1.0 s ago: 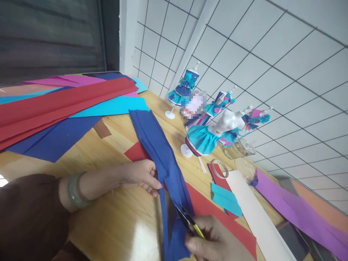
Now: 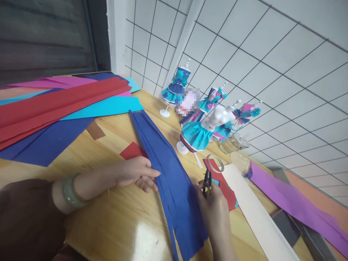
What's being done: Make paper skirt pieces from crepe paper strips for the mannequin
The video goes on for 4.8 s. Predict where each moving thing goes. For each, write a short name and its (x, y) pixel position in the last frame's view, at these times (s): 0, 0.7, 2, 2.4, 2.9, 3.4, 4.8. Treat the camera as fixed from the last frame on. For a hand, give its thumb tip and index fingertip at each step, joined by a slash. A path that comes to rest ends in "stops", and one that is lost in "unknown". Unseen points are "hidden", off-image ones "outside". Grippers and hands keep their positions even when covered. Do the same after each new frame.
dark blue crepe paper strip: (170, 178) (167, 169) (166, 171) (167, 170) (166, 163) (166, 164) (168, 172)
black and yellow thread snips: (207, 185) (173, 205) (166, 196) (167, 196) (166, 197) (166, 196) (165, 189)
left hand: (163, 175)/(158, 178) (163, 178)/(162, 181) (161, 188)/(161, 184) (162, 187)/(163, 181) (162, 176)/(160, 174) (162, 181)/(162, 176) (162, 183)/(163, 180)
right hand: (196, 185)/(199, 190) (173, 192)/(173, 220) (166, 189)/(167, 212) (166, 189)/(164, 208) (167, 192)/(165, 211) (168, 189)/(165, 208) (168, 187)/(159, 191)

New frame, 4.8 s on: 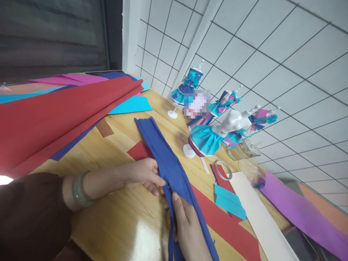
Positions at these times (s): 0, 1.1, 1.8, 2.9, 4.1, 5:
right hand: (174, 192)/(165, 195) (173, 194)/(163, 203) (172, 193)/(163, 206) (172, 192)/(166, 210) stops

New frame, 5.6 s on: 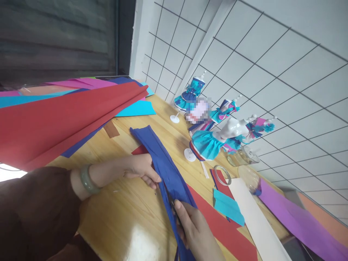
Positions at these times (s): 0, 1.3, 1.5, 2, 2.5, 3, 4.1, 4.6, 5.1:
dark blue crepe paper strip: (172, 181) (181, 195) (180, 194) (177, 189) (177, 187) (177, 183) (174, 172) stops
black and yellow thread snips: (173, 205) (216, 217) (223, 218) (184, 207) (177, 208) (174, 198) (173, 184) stops
left hand: (164, 183)/(167, 180) (173, 175)/(170, 182) (173, 173)/(172, 178) (172, 179)/(169, 180) (169, 189)/(168, 186) (168, 189)/(167, 186) (170, 182)/(170, 182) stops

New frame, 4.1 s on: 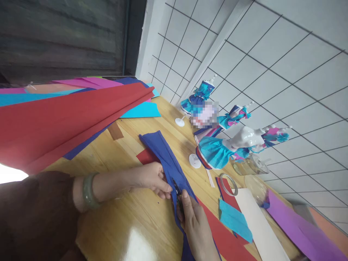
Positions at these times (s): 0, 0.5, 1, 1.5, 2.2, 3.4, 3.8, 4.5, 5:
left hand: (176, 193)/(175, 191) (176, 194)/(174, 193) (175, 193)/(174, 192) (173, 195)/(172, 194) (174, 182)/(172, 183) (174, 188)/(171, 186) (173, 191)/(171, 190) (172, 191)/(172, 190) (172, 181)/(171, 179)

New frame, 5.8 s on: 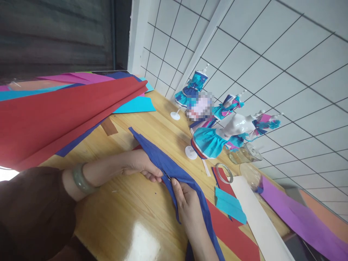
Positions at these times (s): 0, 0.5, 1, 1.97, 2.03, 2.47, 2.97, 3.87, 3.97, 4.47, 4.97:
dark blue crepe paper strip: (177, 173) (178, 174) (177, 173) (199, 184) (196, 185) (192, 193) (183, 182) (183, 184) (183, 184) (182, 177) (181, 175)
black and yellow thread snips: (169, 178) (169, 178) (176, 184) (247, 242) (237, 239) (217, 219) (194, 196) (177, 191) (175, 188) (173, 182) (171, 178)
left hand: (164, 175)/(167, 174) (164, 175)/(167, 173) (164, 174)/(165, 171) (169, 175)/(168, 173) (169, 177)/(168, 175) (167, 162)/(164, 167) (170, 168)/(165, 167) (170, 178)/(169, 176) (170, 177)/(168, 177) (169, 167)/(167, 168) (168, 173)/(165, 172)
right hand: (174, 179)/(173, 197) (173, 180)/(174, 197) (182, 186)/(182, 205) (235, 230)/(237, 225) (233, 233)/(236, 228) unknown

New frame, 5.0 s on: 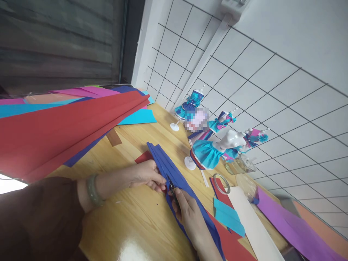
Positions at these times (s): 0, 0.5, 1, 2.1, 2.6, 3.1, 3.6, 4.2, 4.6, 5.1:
black and yellow thread snips: (173, 188) (173, 187) (173, 186) (173, 189) (174, 189) (174, 187) (173, 185) (174, 183) (172, 181) (175, 181)
left hand: (170, 183)/(168, 182) (170, 183)/(169, 182) (171, 181)/(168, 180) (168, 184)/(168, 180) (168, 182)/(168, 179) (168, 179)/(168, 175) (169, 181)/(168, 178) (168, 176)/(168, 172) (167, 176)/(168, 175) (168, 173)/(168, 171)
right hand: (176, 187)/(171, 202) (175, 187)/(171, 200) (177, 187)/(172, 200) (176, 189)/(174, 204) (176, 189)/(176, 203) (177, 188)/(181, 205) (176, 186)/(181, 203) (177, 184)/(180, 200) (175, 182)/(180, 199) (177, 182)/(184, 198)

